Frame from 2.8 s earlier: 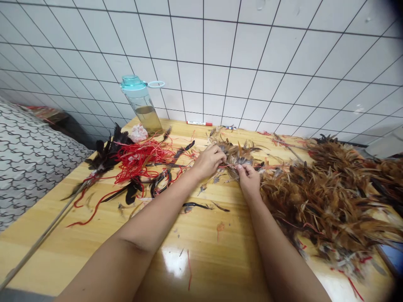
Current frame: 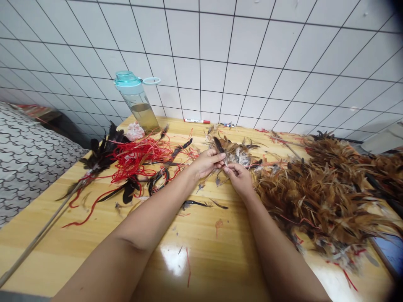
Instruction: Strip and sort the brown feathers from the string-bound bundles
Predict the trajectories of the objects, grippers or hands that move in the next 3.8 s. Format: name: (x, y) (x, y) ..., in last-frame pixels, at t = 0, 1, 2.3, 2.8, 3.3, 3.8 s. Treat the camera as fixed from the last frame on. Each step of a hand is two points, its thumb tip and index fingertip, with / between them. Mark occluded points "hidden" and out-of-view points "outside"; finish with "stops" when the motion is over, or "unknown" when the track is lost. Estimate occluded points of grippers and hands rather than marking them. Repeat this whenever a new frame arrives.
dark brown feather: (219, 146) (225, 148) (231, 155) (222, 148) (219, 152) (215, 149)
left hand: (229, 155)/(220, 158) (230, 159)/(223, 160) (232, 165)/(229, 163) (230, 160)/(224, 161) (231, 165)/(228, 165) (230, 161)/(227, 163)

